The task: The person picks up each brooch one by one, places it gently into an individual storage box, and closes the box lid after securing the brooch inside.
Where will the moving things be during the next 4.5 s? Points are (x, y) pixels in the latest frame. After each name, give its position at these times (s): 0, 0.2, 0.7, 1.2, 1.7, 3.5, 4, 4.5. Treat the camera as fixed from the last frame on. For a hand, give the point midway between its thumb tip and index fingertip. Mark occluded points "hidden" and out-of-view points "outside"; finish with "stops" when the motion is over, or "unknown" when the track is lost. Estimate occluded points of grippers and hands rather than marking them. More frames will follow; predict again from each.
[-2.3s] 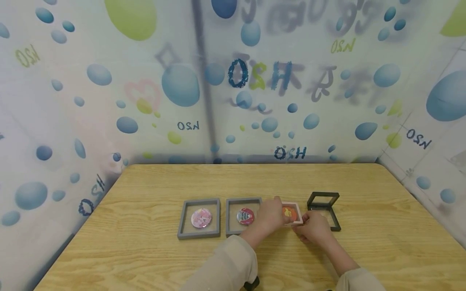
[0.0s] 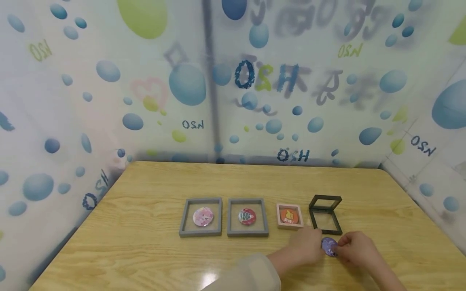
round purple brooch: (329, 247) (329, 246) (330, 246) (330, 244) (329, 237) (326, 219) stops
right hand: (333, 250) (332, 250) (332, 251) (332, 250) (332, 243) (328, 227) stops

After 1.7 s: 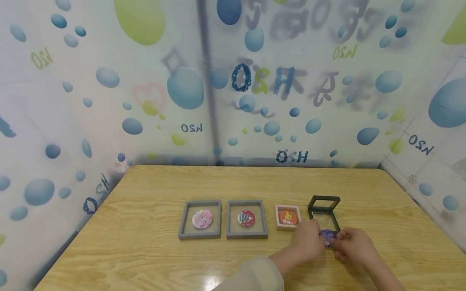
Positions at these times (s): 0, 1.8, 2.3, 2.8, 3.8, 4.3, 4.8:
round purple brooch: (328, 238) (325, 220) stops
right hand: (331, 244) (327, 227) (328, 228) (328, 227) (330, 232) stops

